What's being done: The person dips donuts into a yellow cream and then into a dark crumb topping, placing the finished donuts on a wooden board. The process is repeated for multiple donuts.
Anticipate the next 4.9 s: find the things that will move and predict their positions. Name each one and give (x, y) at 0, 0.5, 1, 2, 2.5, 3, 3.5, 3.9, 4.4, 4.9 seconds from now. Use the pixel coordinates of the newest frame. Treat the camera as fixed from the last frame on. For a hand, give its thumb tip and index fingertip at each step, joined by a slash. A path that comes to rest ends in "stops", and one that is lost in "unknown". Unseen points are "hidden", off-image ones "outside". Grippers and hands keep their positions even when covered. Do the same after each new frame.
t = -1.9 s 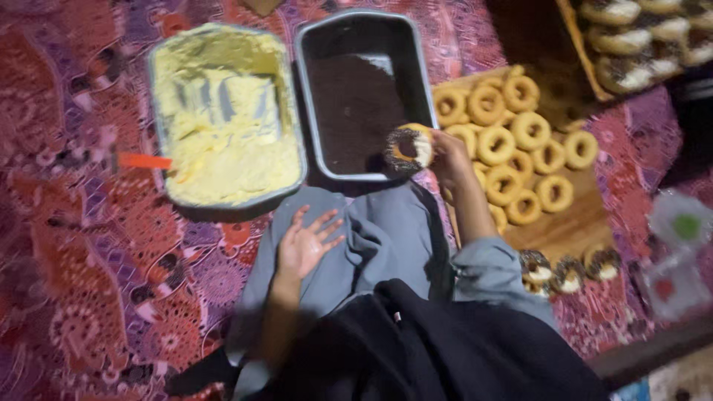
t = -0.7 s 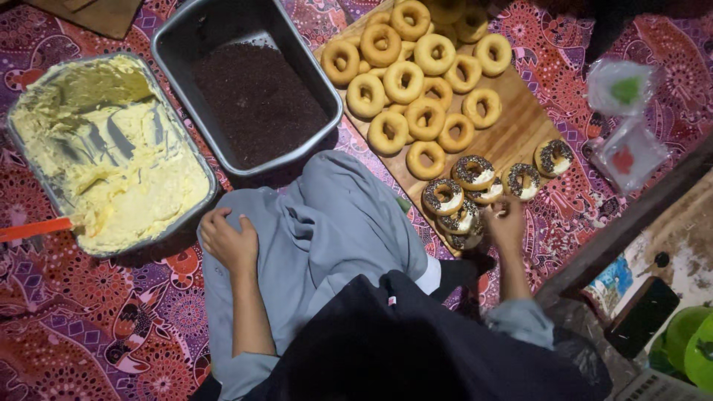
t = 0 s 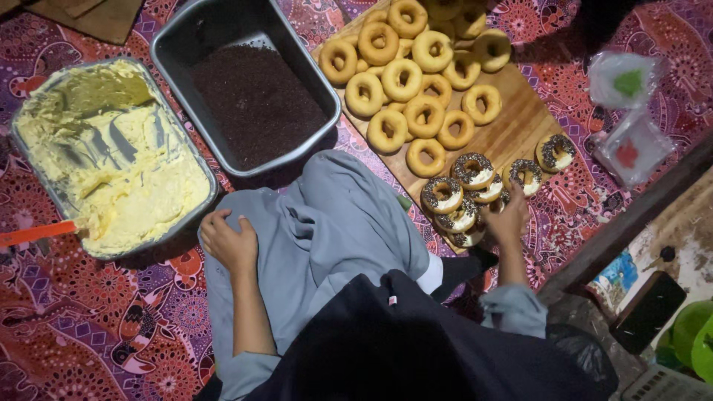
ring donut: (426, 157) (426, 157) (426, 157) (450, 147) (286, 212) (147, 188) (149, 264) (151, 261) (179, 224) (210, 201)
ring donut: (456, 129) (456, 129) (456, 129) (334, 195) (276, 226) (188, 280) (193, 266) (200, 259) (209, 250) (222, 232)
left hand: (242, 219)/(227, 213) (241, 220)/(227, 213) (240, 220)/(226, 214) (240, 224)/(224, 220) (235, 237)/(252, 217) (127, 295)/(140, 263) (131, 286)/(145, 259) (150, 278)/(161, 253) (151, 273)/(167, 246) (169, 257)/(187, 227)
right hand: (482, 212)/(516, 184) (472, 200)/(501, 156) (462, 178)/(487, 135) (445, 153)/(437, 125) (270, 207)/(257, 190) (151, 214)/(128, 206) (150, 267)/(129, 261) (155, 266)/(131, 261) (191, 262)/(161, 244) (213, 238)/(197, 215)

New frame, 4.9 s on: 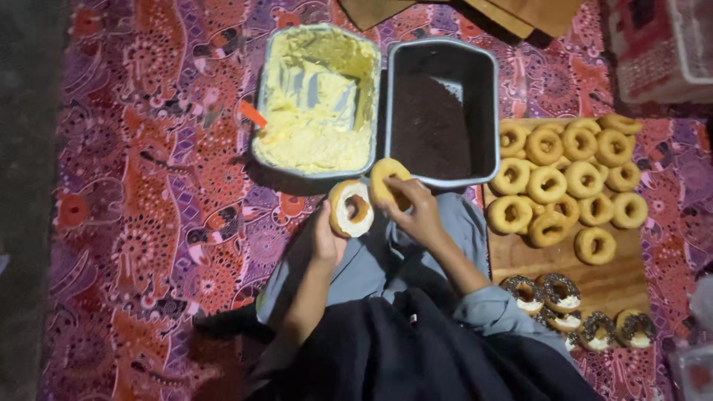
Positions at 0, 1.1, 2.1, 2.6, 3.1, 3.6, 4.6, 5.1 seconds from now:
ring donut: (390, 184) (465, 172) (526, 279) stops
ring donut: (351, 208) (363, 219) (409, 248) (428, 157) (577, 257) (564, 279) stops
ring donut: (549, 228) (549, 228) (549, 228) (549, 228) (549, 228) (549, 228) (433, 197) (311, 157)
ring donut: (509, 214) (509, 214) (509, 214) (509, 214) (509, 214) (509, 214) (383, 235) (310, 214)
left hand: (324, 202)/(345, 189) (342, 205)/(363, 201) (400, 218)/(412, 219) (353, 198)/(368, 194) (353, 196)/(368, 192) (360, 201)/(372, 196) (375, 211)/(390, 199) (270, 216)/(287, 202)
right hand: (379, 213)/(382, 188) (483, 175)/(472, 161) (459, 230)/(441, 224) (422, 158)/(422, 152) (605, 270)/(597, 257) (585, 263)/(598, 260) (437, 203)/(449, 187) (312, 176)/(307, 160)

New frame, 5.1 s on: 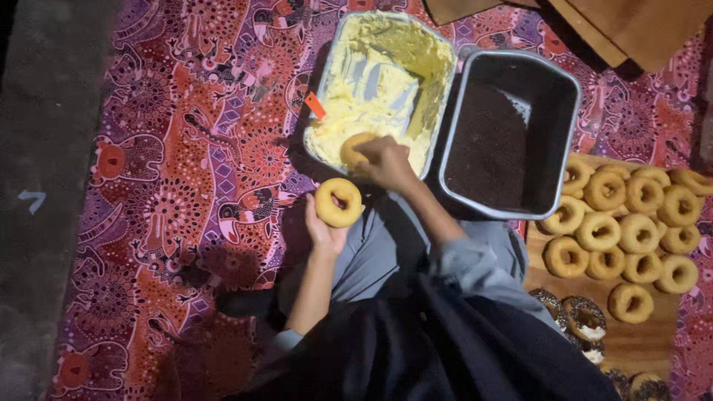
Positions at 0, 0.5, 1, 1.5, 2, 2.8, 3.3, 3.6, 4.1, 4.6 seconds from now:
ring donut: (362, 151) (346, 193) (434, 177) (451, 185) (494, 180) (621, 369) stops
ring donut: (339, 202) (336, 203) (380, 197) (389, 201) (386, 218) (401, 213) (441, 247) (478, 166) (534, 236) (618, 341)
left hand: (305, 200)/(324, 189) (317, 194)/(337, 183) (362, 206)/(376, 185) (370, 195)/(392, 187) (370, 207)/(389, 199) (396, 211)/(415, 199) (436, 226)/(457, 236) (404, 209)/(421, 211) (400, 203)/(416, 204) (410, 198)/(426, 200)
right hand: (358, 171)/(357, 153) (361, 202)/(356, 181) (415, 202)/(419, 183) (454, 206)/(459, 178) (503, 188)/(499, 175) (658, 396)/(660, 392) (485, 235)/(466, 223) (488, 172)/(496, 158) (573, 247)/(568, 239) (651, 357)/(672, 357)

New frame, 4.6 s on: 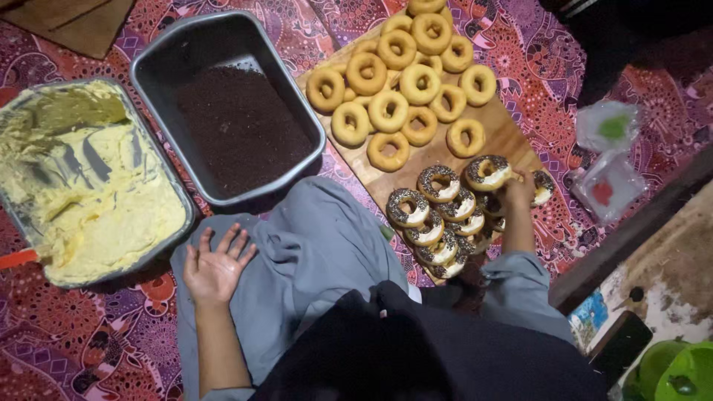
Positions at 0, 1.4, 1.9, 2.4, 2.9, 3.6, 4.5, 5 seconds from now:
gray tub of chocolate sprinkles: (227, 108) (227, 108) (227, 108) (216, 92) (217, 89) (212, 121) stops
ring donut: (488, 173) (475, 180) stops
ring donut: (466, 137) (375, 154) (215, 266) (216, 259) (211, 259) (188, 224) (119, 234) (118, 285)
ring donut: (388, 150) (369, 171) (223, 274) (218, 265) (211, 250) (187, 267) (142, 275) (136, 292)
left hand: (188, 245)/(210, 230) (215, 243)/(232, 229) (208, 285)/(196, 270) (208, 275)/(194, 260) (204, 275)/(188, 259) (178, 269)/(177, 256) (118, 304)/(124, 275) (105, 307)/(109, 276)
right hand: (504, 171)/(516, 157) (373, 157)/(394, 137) (278, 173)/(273, 173) (262, 164)/(261, 161) (265, 170)/(261, 168) (184, 228)/(176, 219) (124, 261)/(103, 252) (135, 286)/(100, 279)

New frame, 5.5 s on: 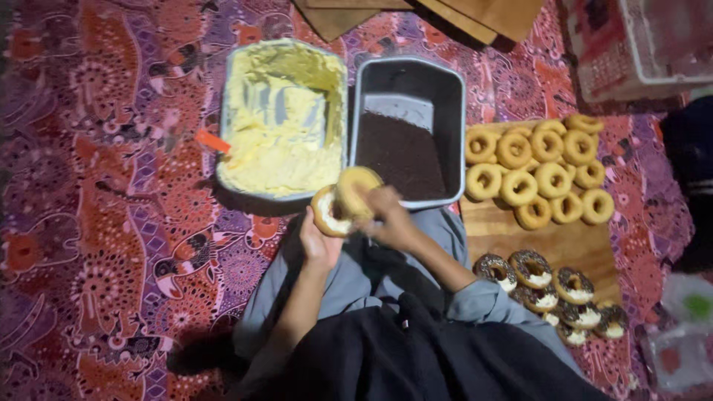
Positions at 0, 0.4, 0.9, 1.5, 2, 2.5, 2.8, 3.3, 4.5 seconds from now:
gray tub of chocolate sprinkles: (407, 131) (407, 131) (407, 131) (407, 131) (407, 131) (399, 134) (391, 128) (410, 122) (410, 122)
ring donut: (360, 192) (396, 166) (522, 241) (572, 264) stops
ring donut: (332, 211) (344, 225) (340, 221) (370, 230) (421, 149) (467, 192) (611, 274) (634, 300) (611, 304)
ring donut: (518, 187) (518, 187) (518, 187) (518, 187) (518, 187) (518, 187) (518, 187) (518, 187) (488, 186)
ring donut: (553, 180) (553, 180) (553, 180) (553, 180) (553, 180) (553, 180) (553, 180) (553, 180) (512, 181)
left hand: (304, 207)/(326, 191) (314, 221)/(335, 208) (318, 219)/(335, 204) (346, 224)/(368, 214) (337, 218)/(353, 215) (352, 194)/(355, 196) (348, 195)/(350, 191) (338, 221)/(348, 225) (378, 236)/(385, 235)
right hand: (360, 228)/(356, 196) (398, 174)/(395, 159) (552, 255)/(546, 242) (574, 268)/(576, 256) (421, 156)/(421, 149) (487, 197)/(474, 183) (616, 299)/(621, 291) (634, 291)/(639, 288) (517, 182)/(541, 172)

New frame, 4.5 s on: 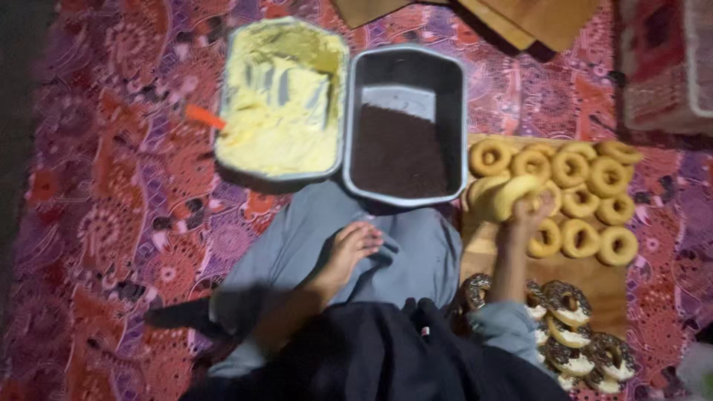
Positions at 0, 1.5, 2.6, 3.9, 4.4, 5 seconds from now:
ring donut: (488, 198) (434, 242) (301, 192) (255, 172) (283, 167) (400, 163)
ring donut: (516, 197) (462, 243) (262, 270) (268, 200) (274, 191) (322, 195)
left hand: (360, 229)/(367, 229) (263, 194)/(244, 172) (237, 289)/(261, 251) (243, 192)/(264, 179) (242, 182)/(266, 170) (295, 180)/(321, 173)
right hand: (518, 198)/(549, 191) (458, 235)/(454, 221) (321, 218)/(310, 209) (269, 178)/(259, 164) (288, 197)/(280, 175) (401, 176)/(400, 163)

